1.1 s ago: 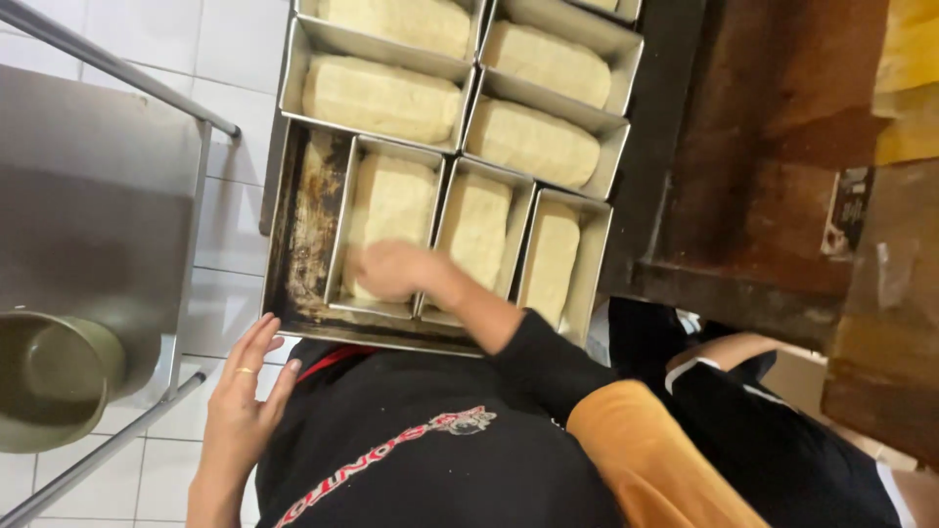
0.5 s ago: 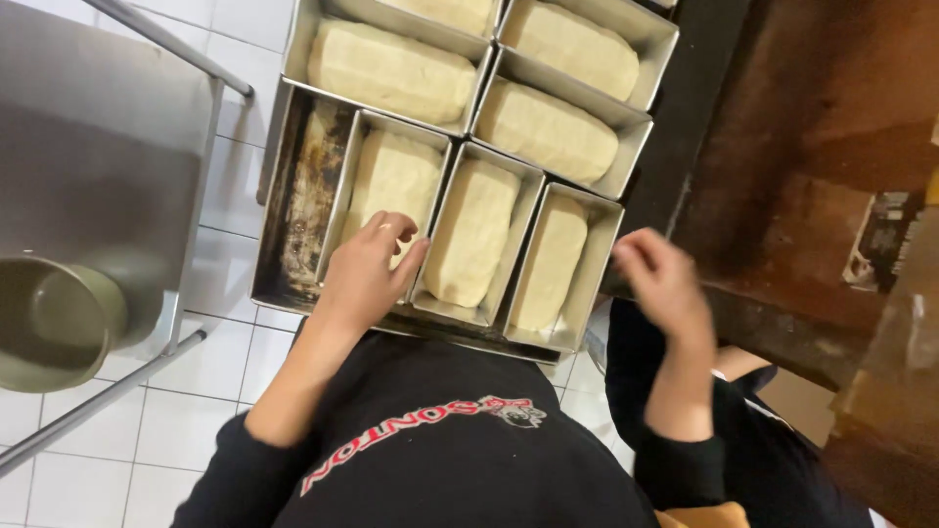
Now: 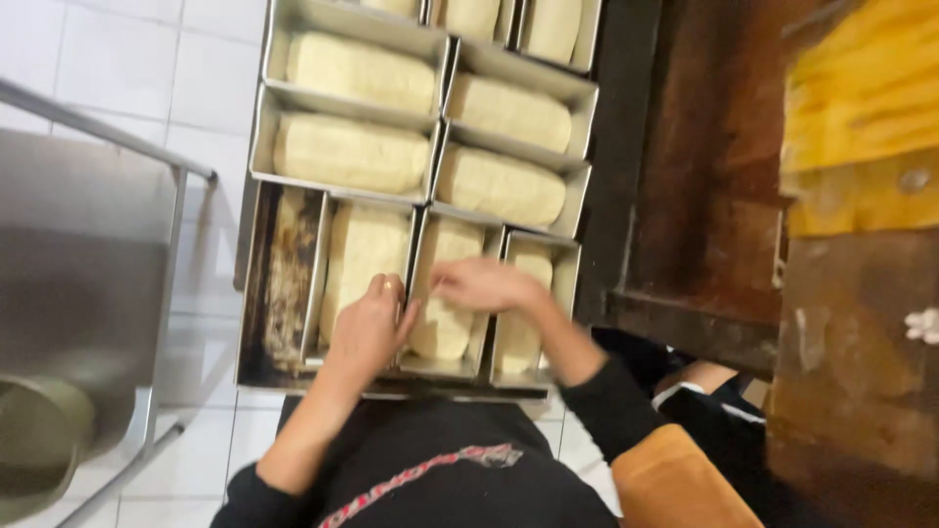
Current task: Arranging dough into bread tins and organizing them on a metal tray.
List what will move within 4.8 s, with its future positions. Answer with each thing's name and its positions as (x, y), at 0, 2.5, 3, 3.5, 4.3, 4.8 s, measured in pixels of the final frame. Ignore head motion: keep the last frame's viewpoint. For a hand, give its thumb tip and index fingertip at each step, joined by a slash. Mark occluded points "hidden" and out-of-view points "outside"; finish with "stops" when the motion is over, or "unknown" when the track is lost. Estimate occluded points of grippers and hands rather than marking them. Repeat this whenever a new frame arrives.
metal loaf tin with dough: (450, 290) outside outside outside outside outside
metal loaf tin with dough: (531, 308) outside (648, 1) outside (627, 5) (627, 5)
metal loaf tin with dough: (390, 7) (390, 7) (390, 7) (390, 7) (446, 6) outside
metal loaf tin with dough: (472, 19) (613, 164) hidden hidden (486, 332) (486, 332)
metal loaf tin with dough: (559, 29) (757, 170) hidden hidden (563, 346) (563, 346)
left hand: (415, 305)/(397, 304) outside outside (575, 9)/(571, 2) outside outside
right hand: (442, 293)/(434, 287) (671, 215)/(683, 240) unknown

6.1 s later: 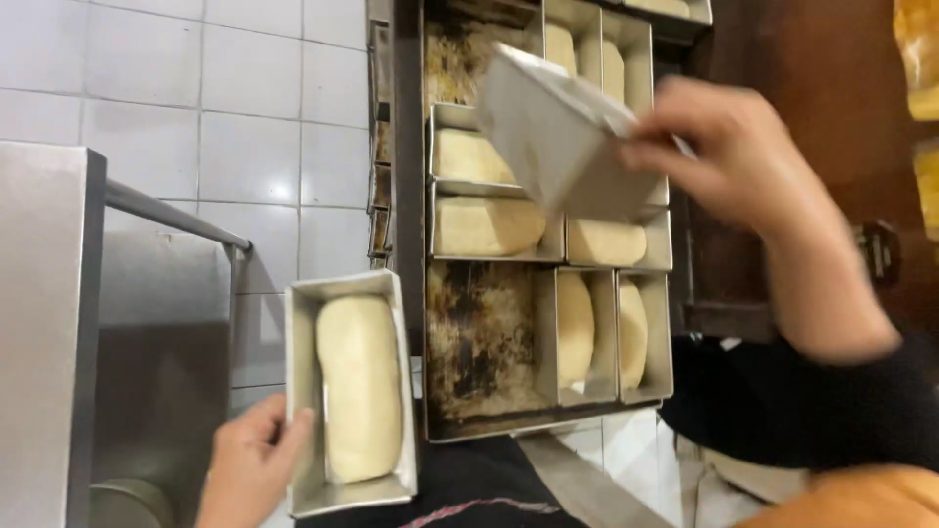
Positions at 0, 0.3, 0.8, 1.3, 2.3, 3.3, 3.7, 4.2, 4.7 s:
metal loaf tin with dough: (565, 135) (495, 52) hidden hidden hidden hidden hidden hidden hidden
metal loaf tin with dough: (351, 390) (443, 399) (478, 348) (515, 354) (495, 352) stops
left hand: (304, 421)/(302, 423) (402, 428)/(393, 436) (452, 372)/(442, 380) (513, 371)/(493, 357) (620, 424)/(620, 387) (623, 421)/(602, 355) (622, 419)/(590, 351) (615, 419)/(588, 353) (613, 418)/(587, 350)
right hand: (627, 162)/(624, 145) (519, 67)/(507, 63) (667, 282)/(671, 261) (677, 346)/(684, 314) (616, 374)/(639, 335) (595, 363)/(588, 362) (602, 386)/(594, 387) (581, 342)/(578, 342) (587, 304)/(585, 312)

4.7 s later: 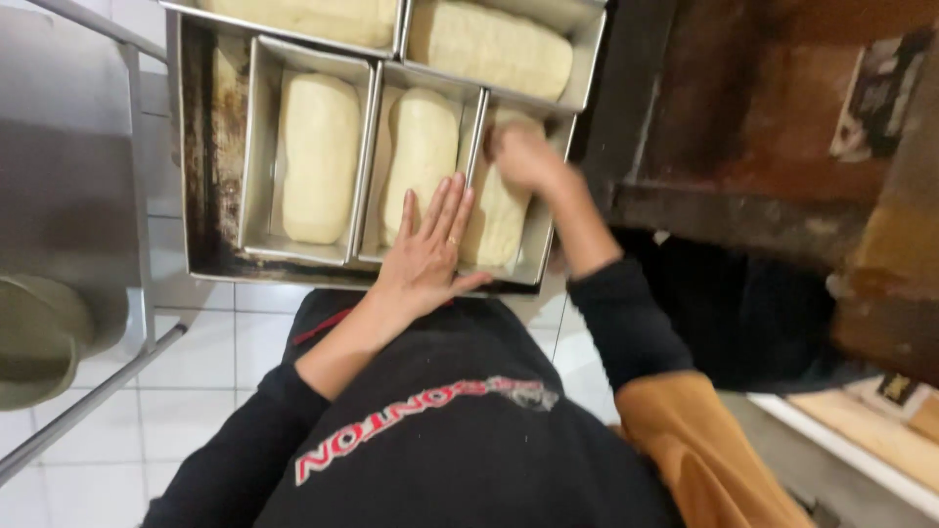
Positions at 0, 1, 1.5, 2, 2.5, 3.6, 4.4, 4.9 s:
left hand: (487, 274)/(467, 182) (496, 271)/(473, 182) (494, 269)/(471, 180) (493, 270)/(472, 182) (496, 265)/(472, 177) (500, 264)/(479, 178) (414, 237)/(385, 138) (414, 256)/(390, 139)
right hand: (493, 131)/(495, 147) (491, 200)/(484, 203) (482, 232)/(478, 238) (494, 178)/(484, 174) (502, 131)/(501, 139) (495, 225)/(482, 225) (413, 167)/(423, 105) (419, 132)/(427, 92)

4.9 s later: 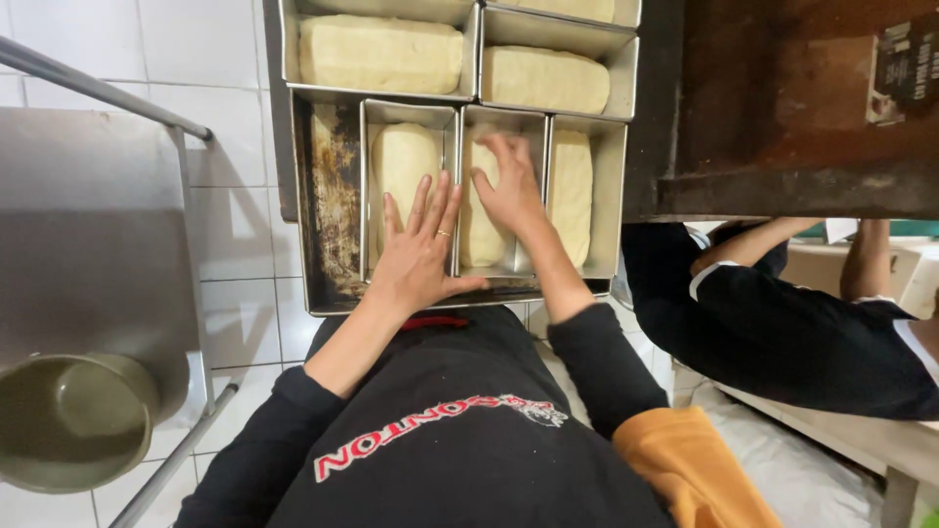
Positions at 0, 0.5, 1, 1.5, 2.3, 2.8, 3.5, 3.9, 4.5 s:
right hand: (474, 175)/(479, 141) (470, 233)/(483, 173) (469, 259)/(480, 182) (487, 228)/(479, 222) (486, 189)/(487, 195) (470, 158)/(476, 165) (483, 166)/(478, 176) (472, 223)/(469, 220) (474, 247)/(474, 251)

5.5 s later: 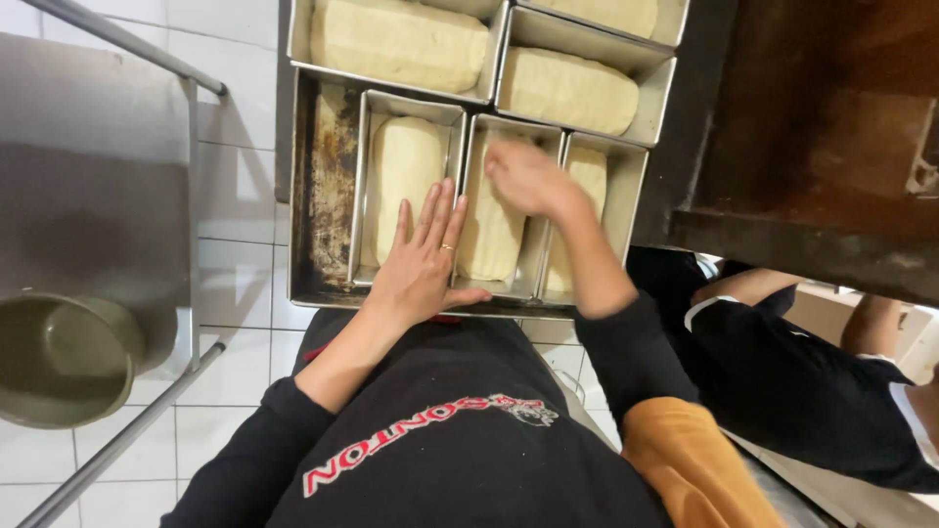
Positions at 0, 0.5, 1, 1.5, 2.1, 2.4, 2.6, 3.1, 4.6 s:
left hand: (489, 300)/(463, 196) (491, 298)/(464, 194) (493, 292)/(460, 193) (484, 301)/(461, 197) (471, 310)/(454, 202) (394, 287)/(344, 180) (393, 284)/(342, 182) (392, 285)/(344, 185) (390, 281)/(342, 175)
right hand: (484, 172)/(486, 174) (494, 139)/(499, 160) (488, 150)/(487, 160) (465, 223)/(462, 223) (478, 267)/(475, 259) (394, 159)/(379, 119) (384, 168)/(373, 131) (365, 170)/(362, 127) (372, 214)/(384, 221)

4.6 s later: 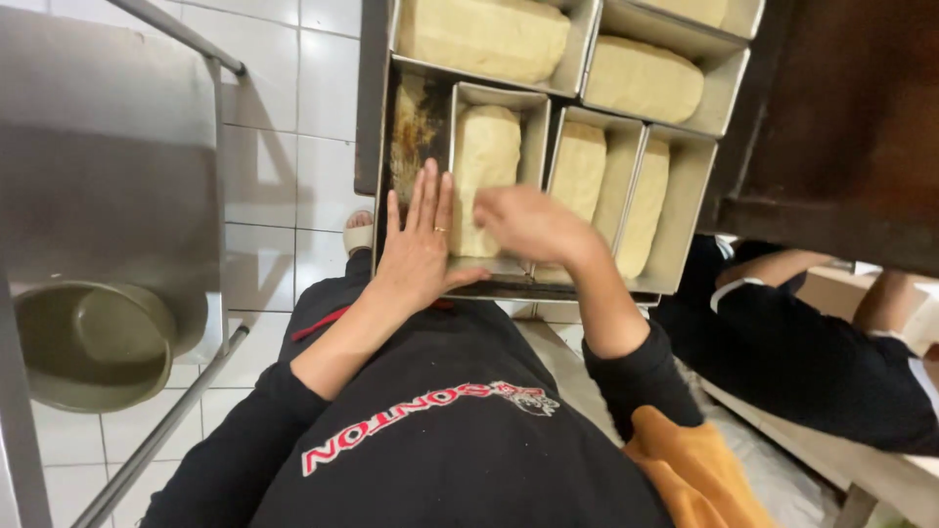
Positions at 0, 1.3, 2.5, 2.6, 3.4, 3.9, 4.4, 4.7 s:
metal loaf tin with dough: (494, 179) (494, 179) (494, 179) (494, 179) (485, 176) (556, 133) (539, 194) (551, 185)
metal loaf tin with dough: (587, 191) (587, 191) (587, 191) (587, 191) (570, 210) (526, 308) (433, 188) (456, 171)
metal loaf tin with dough: (662, 208) (662, 208) (662, 208) (662, 208) (638, 201) (612, 213) (590, 201) (601, 196)
left hand: (486, 277)/(448, 174) (485, 273)/(446, 171) (483, 278)/(451, 171) (489, 265)/(456, 169) (534, 189)/(519, 189) (538, 235)/(556, 209) (487, 187)/(473, 197) (500, 194)/(494, 200)
right hand: (475, 212)/(476, 218) (462, 131)/(465, 139) (468, 244)/(463, 242) (520, 250)/(497, 234) (697, 260)/(704, 229) (680, 200)/(688, 192) (648, 201)/(663, 208) (661, 212)/(678, 203)

